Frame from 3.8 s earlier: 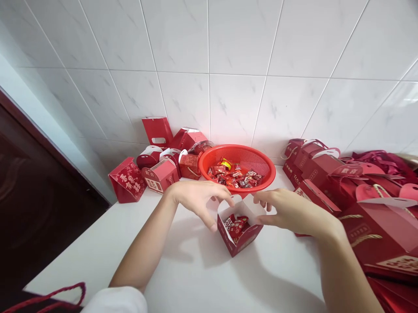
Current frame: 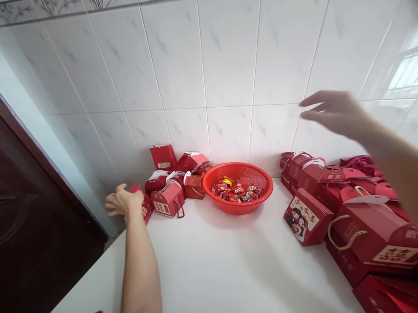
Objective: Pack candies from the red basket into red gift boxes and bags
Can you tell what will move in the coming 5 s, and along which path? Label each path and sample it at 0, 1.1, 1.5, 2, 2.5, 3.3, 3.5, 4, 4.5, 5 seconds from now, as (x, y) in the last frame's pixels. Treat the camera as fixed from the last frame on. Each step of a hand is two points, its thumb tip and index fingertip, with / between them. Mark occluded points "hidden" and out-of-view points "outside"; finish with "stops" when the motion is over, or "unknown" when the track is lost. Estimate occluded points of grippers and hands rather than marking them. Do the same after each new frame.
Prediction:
red floral gift box: (142, 204) (141, 194) (205, 194) (224, 209) (235, 256) (245, 240) stops
left hand: (139, 190)/(125, 186) (126, 179)/(123, 176) (199, 169)/(197, 174) (229, 201)/(222, 206) (244, 216)/(241, 219) (240, 190)/(237, 192) (232, 207)/(235, 193) (239, 197)/(241, 190) (240, 187)/(242, 177) (233, 192)/(238, 186)
right hand: (293, 117)/(290, 112) (241, 178)/(239, 176) (242, 179)/(239, 179) (247, 181)/(246, 187) (248, 179)/(249, 182) (245, 182)/(245, 182) (245, 183)/(245, 182) (241, 186)/(243, 188) (243, 183)/(241, 182) (244, 175)/(244, 177)

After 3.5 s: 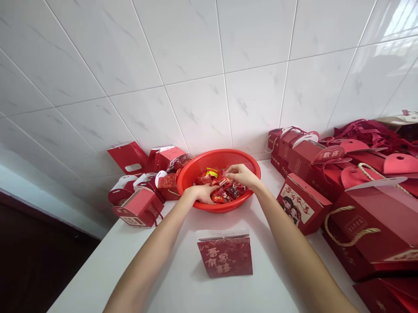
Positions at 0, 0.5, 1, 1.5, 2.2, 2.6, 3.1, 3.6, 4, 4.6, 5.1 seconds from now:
handful of wrapped candies: hidden hidden (224, 176) (226, 172) (225, 172) (226, 171) (223, 171) (224, 173) (232, 165) stops
left hand: (215, 208)/(220, 189) (222, 195)/(224, 186) (220, 185)/(222, 171) (215, 190)/(220, 181) (211, 207)/(219, 197) unknown
right hand: (227, 178)/(226, 178) (222, 182)/(224, 184) (223, 179)/(222, 177) (222, 170)/(224, 171) (224, 175)/(223, 169) (225, 174)/(225, 168) (223, 174)/(225, 171) (222, 177)/(220, 171) (229, 164)/(228, 163) stops

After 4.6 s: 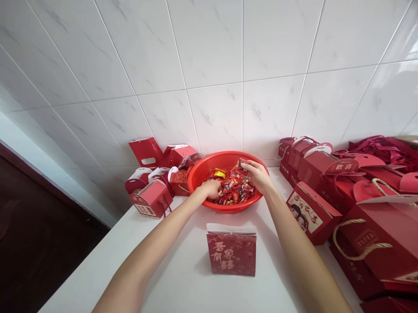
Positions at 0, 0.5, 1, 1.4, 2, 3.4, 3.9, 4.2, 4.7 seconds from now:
red floral gift box: (232, 251) (232, 251) (232, 251) (232, 251) (232, 251) (242, 244) (242, 245) (241, 244) (236, 230)
handful of wrapped candies: (242, 166) (242, 166) (239, 169) (247, 166) (245, 165) (231, 197) (234, 207) hidden hidden
left hand: (216, 199)/(219, 194) (233, 184)/(225, 183) (236, 186)/(230, 178) (229, 200)/(235, 204) (210, 177)/(206, 168) (236, 237)/(236, 215) (238, 237)/(234, 217) (238, 238)/(238, 214) (222, 211)/(236, 196)
right hand: (240, 164)/(240, 163) (241, 165)/(241, 164) (239, 166)/(238, 163) (244, 161)/(244, 159) (246, 162)/(239, 156) (233, 209)/(233, 204) (236, 216)/(228, 212) (241, 215)/(229, 209) (241, 202)/(237, 191)

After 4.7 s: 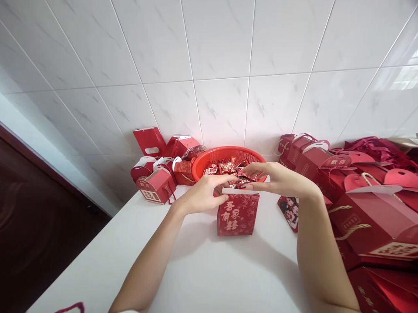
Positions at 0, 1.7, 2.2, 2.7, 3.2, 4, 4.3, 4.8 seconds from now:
red gift box with cord handle: (156, 187) (156, 187) (156, 187) (154, 189) (172, 205) (221, 225) (226, 229) (228, 230)
left hand: (227, 195)/(240, 183) (187, 161)/(189, 157) (159, 152)/(159, 147) (151, 179)/(149, 173) (164, 184)/(163, 176) (214, 215)/(215, 202) (203, 237)/(210, 206) (208, 233)/(208, 208)
right hand: (245, 186)/(241, 178) outside unknown

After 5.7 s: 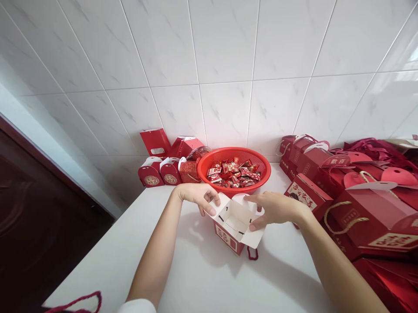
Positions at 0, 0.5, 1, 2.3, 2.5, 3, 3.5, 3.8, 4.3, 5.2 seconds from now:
red snack packets: hidden hidden hidden (235, 169) (237, 169) (250, 161) (250, 160) (257, 157) stops
left hand: (214, 220)/(218, 209) (222, 183)/(220, 184) (230, 194)/(238, 183) (235, 156)/(233, 158) (229, 154)/(232, 158) (231, 169)/(231, 157) (229, 160)/(226, 165) (241, 174)/(236, 178) (236, 170)/(234, 170) (236, 164)/(236, 160)
right hand: (250, 228)/(245, 200) (250, 182)/(250, 180) (237, 174)/(238, 176) (238, 172)/(239, 163) (239, 171)/(239, 162) (249, 156)/(250, 158) (250, 153)/(253, 156) (253, 151)/(255, 152) stops

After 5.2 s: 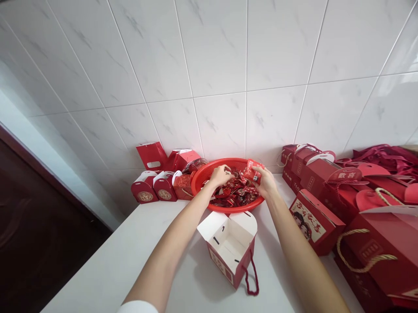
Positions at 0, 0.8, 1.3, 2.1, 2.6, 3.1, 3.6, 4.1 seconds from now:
red gift box with cord handle: (231, 250) (231, 250) (231, 250) (231, 250) (234, 260) (232, 261) (234, 263) (236, 267)
red snack packets: (253, 172) (252, 172) (252, 173) (247, 170) (225, 263) (225, 269) hidden hidden
small bunch of wrapped candies: (230, 177) (226, 175) (230, 178) (232, 265) hidden hidden hidden hidden
left hand: (233, 178)/(232, 174) (236, 174)/(230, 172) (239, 168)/(239, 175) (222, 228)/(229, 217) (205, 259)/(215, 226) (210, 268)/(203, 243) (220, 283)/(219, 263) (232, 278)/(212, 262)
right hand: (251, 168)/(255, 167) (250, 169)/(254, 167) (251, 168)/(255, 168) (246, 166)/(249, 165) (225, 237)/(215, 229) (245, 236)/(243, 222) (248, 237)/(246, 222) (242, 243)/(237, 234)

